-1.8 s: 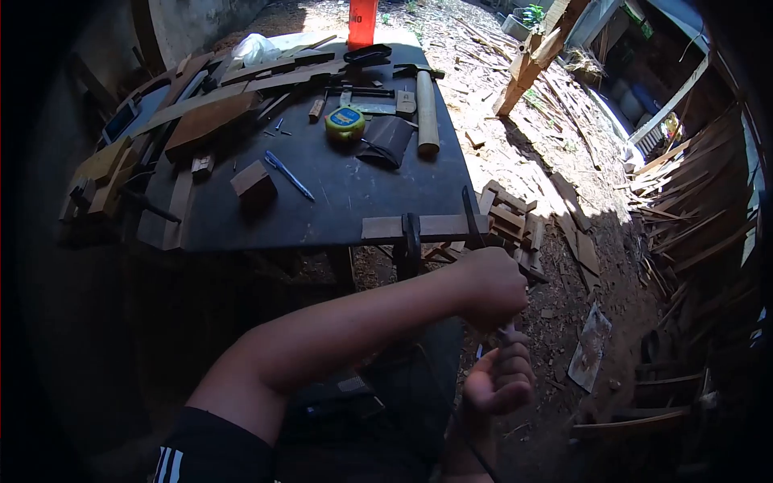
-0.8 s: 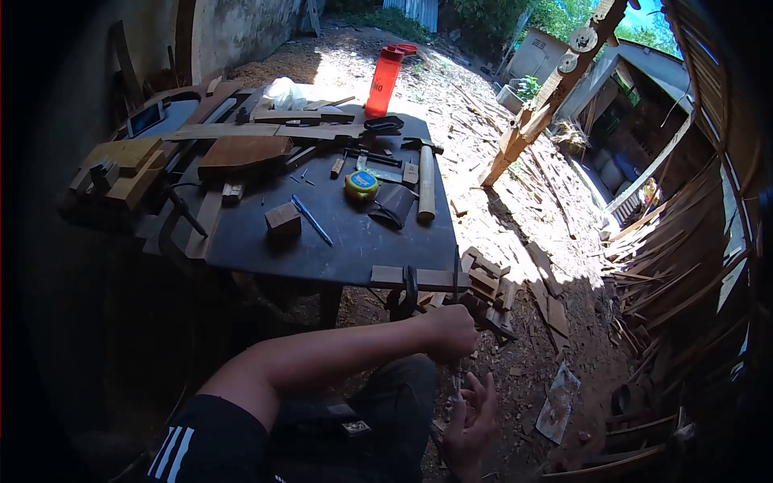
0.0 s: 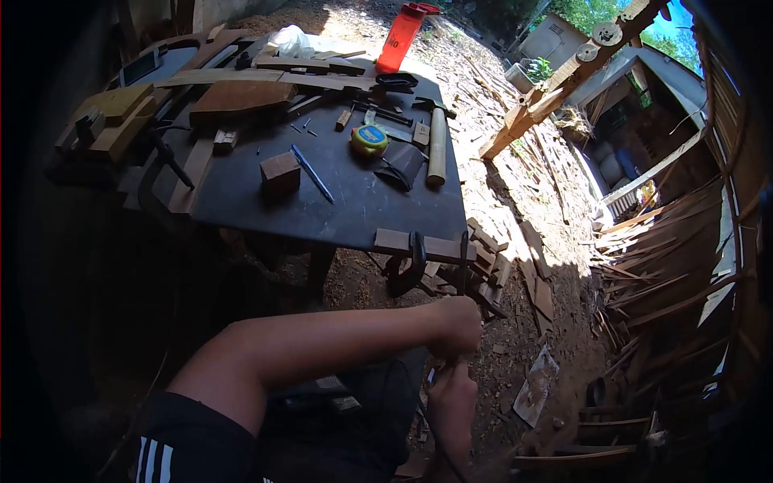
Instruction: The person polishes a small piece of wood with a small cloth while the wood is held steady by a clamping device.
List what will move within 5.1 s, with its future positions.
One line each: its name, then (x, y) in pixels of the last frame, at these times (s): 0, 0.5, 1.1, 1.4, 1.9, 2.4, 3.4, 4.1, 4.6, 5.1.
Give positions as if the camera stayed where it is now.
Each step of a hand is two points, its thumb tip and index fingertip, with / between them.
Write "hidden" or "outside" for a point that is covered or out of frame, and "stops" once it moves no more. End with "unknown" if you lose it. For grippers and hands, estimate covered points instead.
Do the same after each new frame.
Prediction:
thin metal blade with cloth-wrapped handle: (461, 283) (463, 259) (462, 290) (464, 271) (461, 282) (465, 263) (463, 252) (463, 263) (457, 269) (457, 246)
left hand: (445, 342)/(446, 337) (448, 321)/(449, 317) (452, 347)/(452, 338) (462, 343)/(458, 336) (450, 343)/(449, 336) (459, 330)/(458, 323) (453, 323)/(453, 313) (431, 250)/(445, 211) (388, 201)/(383, 194) (388, 202)/(377, 202)
right hand: (450, 362)/(447, 357) (451, 333)/(449, 328) (463, 374)/(463, 362) (482, 378)/(485, 346) (463, 382)/(469, 343) (469, 367)/(477, 327) (469, 358)/(474, 321) (461, 349)/(474, 313) (451, 314)/(475, 271) (456, 268)/(458, 245)

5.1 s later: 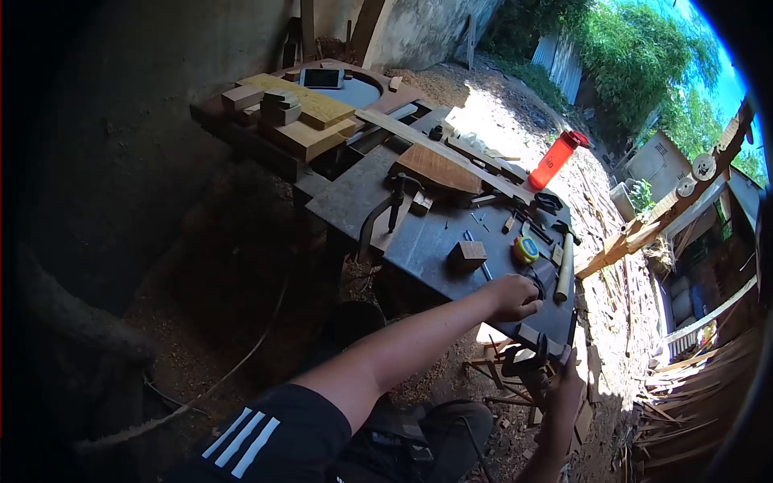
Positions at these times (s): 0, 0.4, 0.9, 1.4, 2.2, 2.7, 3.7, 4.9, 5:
thin metal blade with cloth-wrapped handle: (566, 350) (560, 375) (557, 382) (551, 390) (561, 371) (549, 389) stops
left hand: (539, 306)/(526, 302) (536, 307)/(524, 305) (537, 303)/(520, 303) (540, 303)/(521, 303) (535, 306)/(516, 305) (535, 303)/(515, 304) (532, 299)/(512, 306) (532, 299)/(512, 304) (529, 293)/(511, 300)
right hand: (562, 366)/(567, 349) (550, 400)/(566, 377) (544, 404)/(560, 382) (532, 407)/(557, 387) (542, 395)/(568, 374) (525, 417)/(554, 393) (527, 410)/(560, 386) stops

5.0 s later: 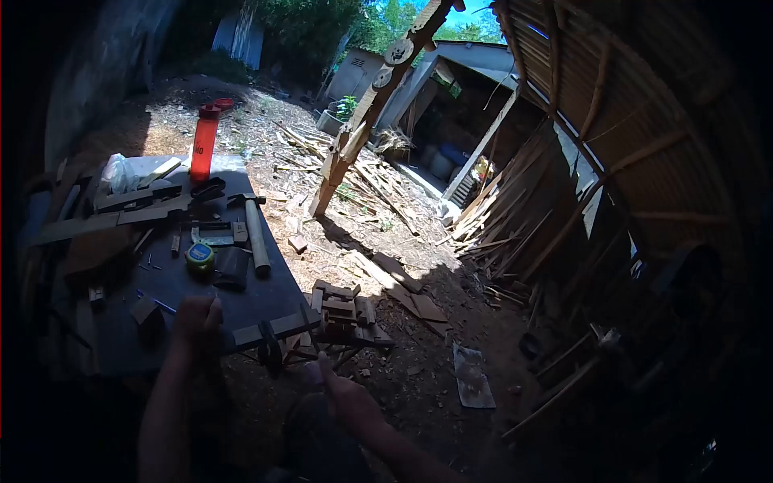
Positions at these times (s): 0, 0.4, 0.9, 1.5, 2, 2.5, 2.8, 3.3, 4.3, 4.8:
thin metal blade with cloth-wrapped handle: (316, 354) (324, 357) (309, 325) (306, 324) (324, 360) (346, 374) (321, 344) (321, 338) (316, 356) (307, 318)
left hand: (215, 301)/(211, 318) (219, 311)/(209, 323) (227, 312)/(218, 321) (227, 317)/(218, 327) (226, 309)/(216, 322) (250, 315)/(248, 315) (299, 328)/(290, 312) (302, 325)/(289, 314) stops
right hand: (327, 391)/(321, 348) (330, 386)/(321, 344) (326, 362)/(315, 326) (318, 359)/(311, 319) (339, 399)/(331, 358) (358, 407)/(357, 370) (334, 378)/(328, 342) (341, 368)/(332, 336) (321, 375)/(321, 345) (311, 343)/(315, 315)

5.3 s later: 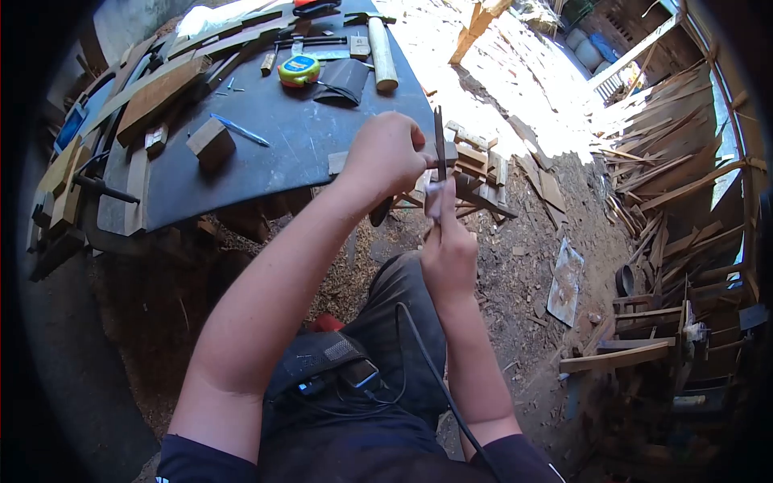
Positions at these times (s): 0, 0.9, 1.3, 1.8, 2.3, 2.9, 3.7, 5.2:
thin metal blade with cloth-wrapped handle: (441, 180) (449, 201) (455, 201) (447, 183) (412, 106) (458, 188) (443, 199) (439, 157)
right hand: (441, 223)/(454, 178) (450, 236)/(456, 192) (467, 243)/(463, 194) (454, 205)/(452, 160) (437, 187)/(439, 144) (453, 245)/(464, 191) (441, 240)/(454, 177) (437, 220)/(453, 157)

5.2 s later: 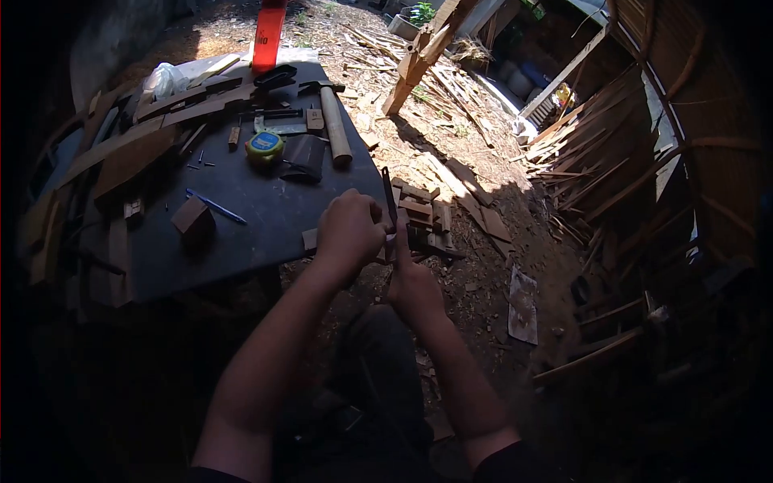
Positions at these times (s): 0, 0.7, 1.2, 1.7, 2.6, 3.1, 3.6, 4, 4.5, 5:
thin metal blade with cloth-wrapped handle: (394, 223) (393, 216) (396, 260) (411, 271) (395, 219) (391, 210) (400, 261) (399, 263) (395, 239) (393, 215)
right hand: (398, 277)/(406, 222) (389, 264)/(407, 221) (390, 299)/(414, 254) (425, 322)/(427, 262) (408, 271)/(408, 215) (396, 260)/(404, 204) (398, 304)/(417, 253) (394, 309)/(414, 257) (395, 291)/(411, 241) (388, 271)/(407, 221)

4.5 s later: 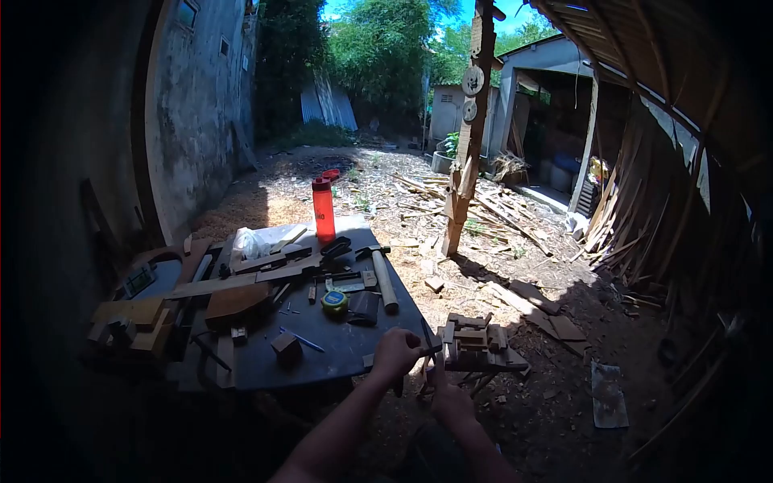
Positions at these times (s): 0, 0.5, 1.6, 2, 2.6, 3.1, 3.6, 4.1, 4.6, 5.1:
thin metal blade with cloth-wrapped handle: (431, 356) (428, 340) (432, 347) (429, 345) (431, 353) (430, 350) (444, 382) (442, 370) (431, 349) (429, 348)
left hand: (423, 350)/(415, 346) (419, 351)/(415, 346) (420, 351)/(417, 344) (416, 350)/(417, 343) (418, 351)/(419, 344) (417, 351)/(418, 345) (417, 350)/(418, 345) (416, 350)/(416, 347) (417, 351)/(417, 347) (423, 373)/(424, 360)
right hand: (436, 395)/(443, 356) (430, 381)/(439, 343) (436, 384)/(439, 344) (436, 376)/(435, 340) (437, 392)/(443, 351) (440, 379)/(440, 360) (448, 406)/(450, 377) (449, 402)/(451, 369) (436, 377)/(437, 346) (432, 379)/(440, 345)

